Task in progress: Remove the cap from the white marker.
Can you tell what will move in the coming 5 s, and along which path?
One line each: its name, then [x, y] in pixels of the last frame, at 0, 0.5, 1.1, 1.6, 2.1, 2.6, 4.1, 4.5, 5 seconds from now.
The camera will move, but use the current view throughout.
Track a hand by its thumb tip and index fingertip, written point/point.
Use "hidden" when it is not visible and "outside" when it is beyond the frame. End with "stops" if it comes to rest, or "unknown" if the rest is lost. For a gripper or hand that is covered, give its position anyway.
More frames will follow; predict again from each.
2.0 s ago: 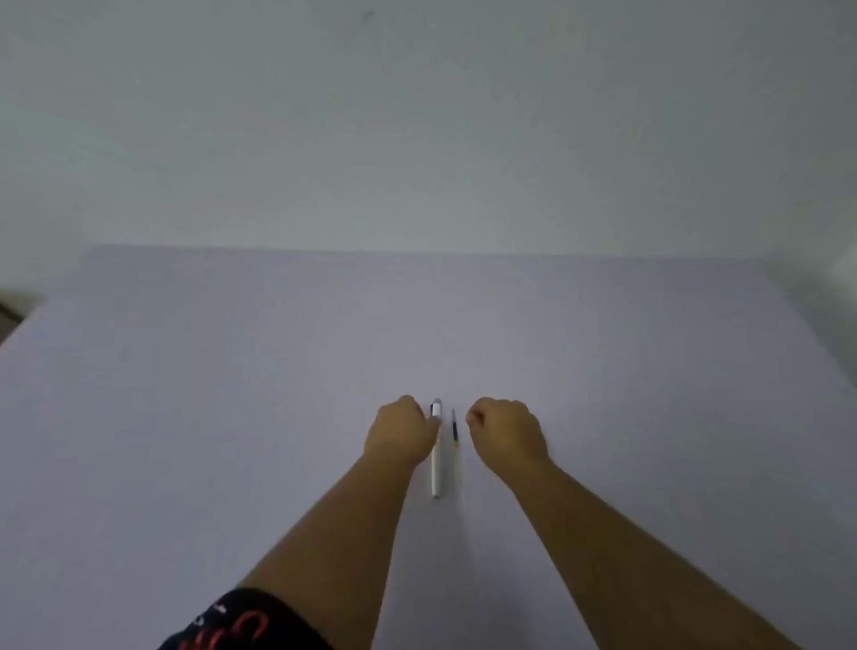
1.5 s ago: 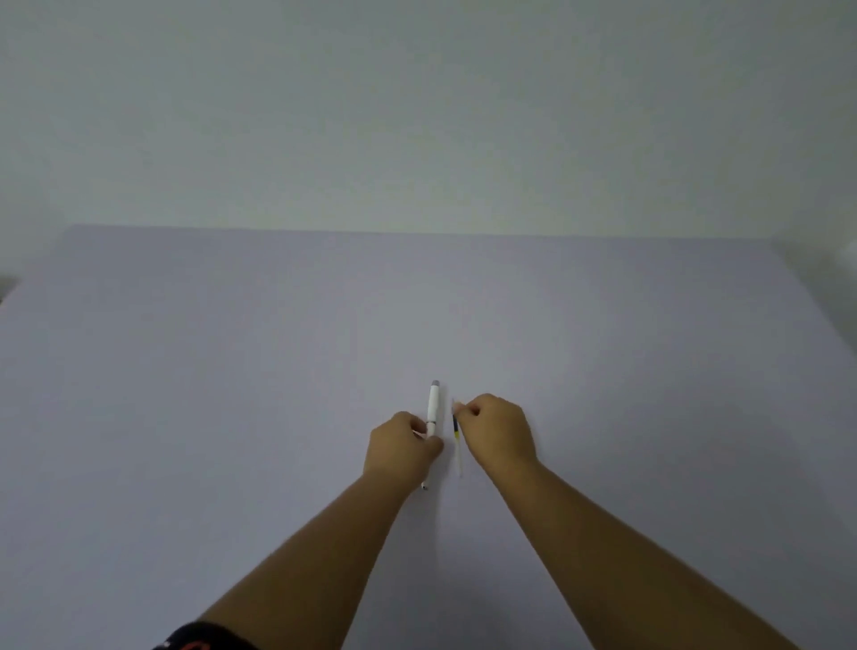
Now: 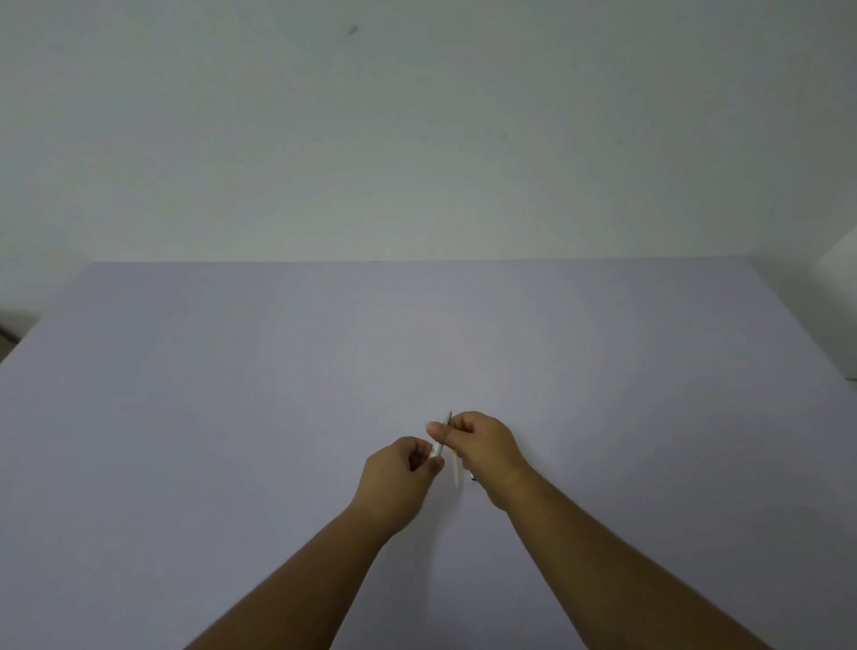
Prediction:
white pen barrel: [434, 458] [433, 445] [431, 441] [429, 436] [429, 435] [431, 437] [435, 433] [429, 432] [423, 437]
silver pen tip section: [446, 432] [456, 419] [457, 418] [455, 411] [456, 411] [454, 418] [466, 419] [481, 394] [500, 439]
left hand: [436, 451]/[434, 458] [435, 435]/[448, 447] [432, 428]/[441, 437] [429, 424]/[438, 434] [426, 425]/[436, 436] [425, 428]/[434, 437] [436, 421]/[438, 431] [432, 421]/[451, 416] [425, 429]/[441, 425]
right hand: [428, 419]/[449, 444] [442, 414]/[447, 424] [438, 412]/[446, 423] [439, 411]/[436, 410] [440, 410]/[440, 411] [442, 408]/[442, 415] [454, 404]/[456, 412] [470, 386]/[473, 376] [490, 430]/[497, 427]

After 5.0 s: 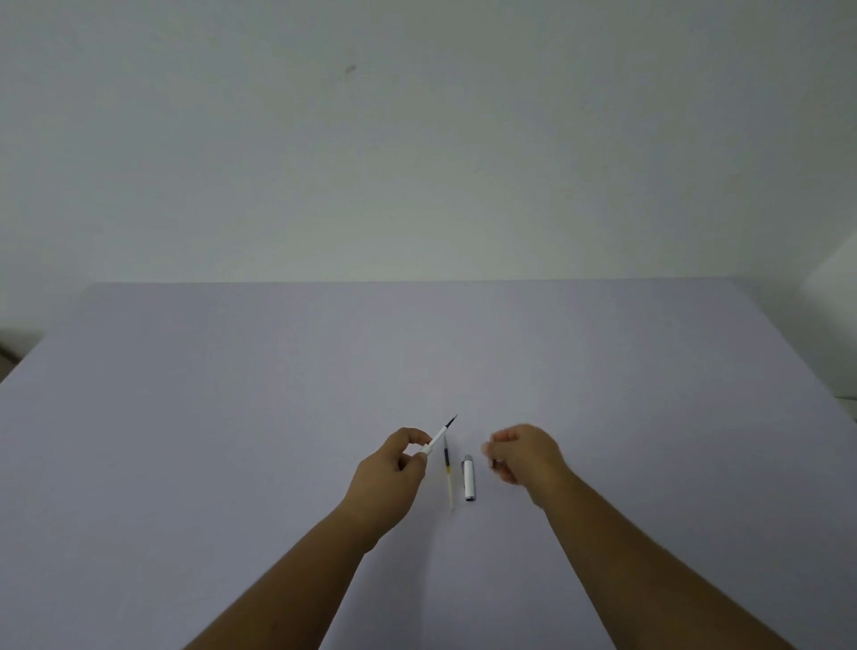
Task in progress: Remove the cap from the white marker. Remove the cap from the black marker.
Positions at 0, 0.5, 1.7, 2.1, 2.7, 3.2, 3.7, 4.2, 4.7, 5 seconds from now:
white pen barrel: [418, 457] [415, 465] [423, 467] [421, 464] [412, 462] [391, 467] [410, 459] [413, 461] [421, 456] [422, 459]
silver pen tip section: [494, 458] [485, 475] stops
white ink refill: [435, 440] [431, 450] [509, 484] [501, 485] hidden hidden hidden [501, 478] stops
clear ink refill with dark tip: [449, 470] [449, 470] [449, 470] [449, 470] [449, 470] [439, 454] [441, 425] [457, 425] [437, 444] [438, 446]
left hand: [420, 449]/[435, 445] [418, 459]/[432, 455] [425, 460]/[439, 456] [423, 455]/[430, 454] [417, 452]/[421, 460] [398, 458]/[402, 461] [417, 456]/[422, 460] [419, 457]/[425, 462] [429, 449]/[435, 454] [429, 451]/[437, 457]
right hand: [485, 450]/[491, 446] [478, 467]/[485, 469] [508, 459]/[517, 473] [501, 457]/[513, 473] [469, 432]/[471, 447] [435, 425]/[439, 441] [461, 405]/[452, 416] [479, 406]/[468, 415] [452, 425]/[452, 438] [453, 425]/[456, 439]

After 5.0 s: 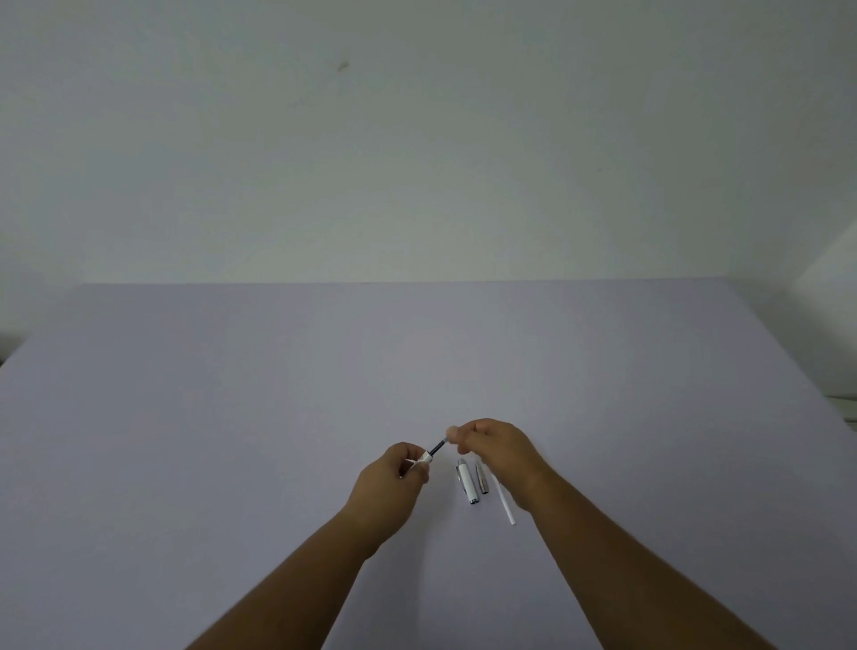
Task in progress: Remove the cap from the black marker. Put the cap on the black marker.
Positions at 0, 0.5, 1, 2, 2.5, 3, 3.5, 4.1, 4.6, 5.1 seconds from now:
white pen barrel: [416, 464] [401, 466] [405, 462] [412, 451] [417, 453] [421, 450] [430, 437] [431, 435] [438, 432] [440, 435]
silver pen tip section: [481, 477] [474, 447] [467, 417] [445, 428] [448, 440] [453, 435] [460, 421] [460, 418] [471, 414] [470, 420]
left hand: [423, 456]/[431, 461] [410, 453]/[421, 454] [412, 449]/[425, 451] [423, 442]/[424, 451] [428, 447]/[429, 459] [431, 442]/[431, 458] [439, 428]/[441, 443] [438, 426]/[438, 439] [445, 422]/[445, 437] [447, 424]/[448, 437]
right hand: [448, 428]/[450, 442] [483, 458]/[491, 474] [469, 403]/[460, 420] [447, 422]/[441, 416] [438, 425]/[440, 434] [439, 413]/[454, 438] [449, 405]/[447, 413] [452, 411]/[448, 418] [458, 409]/[455, 410] [456, 406]/[456, 417]

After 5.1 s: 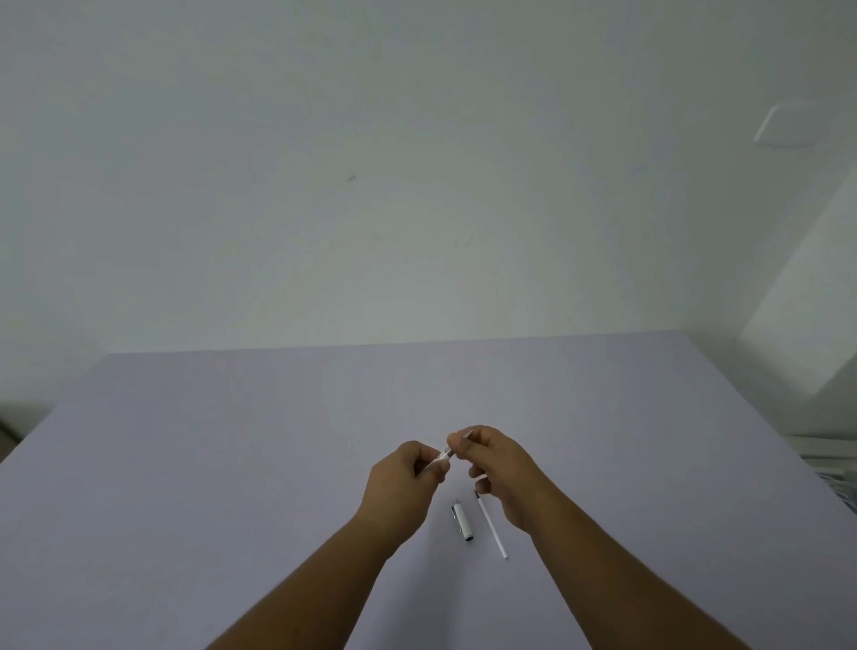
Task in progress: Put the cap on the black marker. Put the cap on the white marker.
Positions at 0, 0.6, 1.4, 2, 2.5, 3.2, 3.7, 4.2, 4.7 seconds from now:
white pen barrel: [435, 462] [438, 461] [429, 463] [404, 504] [420, 503] [426, 512] [449, 542] stops
white pen cap with clip: [462, 520] [462, 520] [462, 520] [459, 512] [447, 431] [439, 456] [446, 494] stops
silver pen tip section: [458, 445] [461, 443] [446, 442] [417, 454] [434, 458] hidden hidden hidden hidden
white ink refill: [491, 525] [491, 525] [491, 525] [491, 525] [491, 525] [491, 525] [480, 520] [468, 527] [469, 525]
left hand: [441, 453]/[441, 465] [445, 451]/[444, 463] [432, 453]/[437, 463] [416, 483]/[415, 478] [431, 484]/[431, 480] [435, 493]/[436, 488] [453, 521]/[444, 519] stops
right hand: [447, 437]/[448, 447] [447, 433]/[448, 447] [453, 429]/[451, 443] [457, 505]/[464, 501] [444, 429]/[439, 430] [464, 446]/[461, 453] [484, 522]/[484, 519] [470, 528]/[471, 526] [468, 529]/[473, 526]

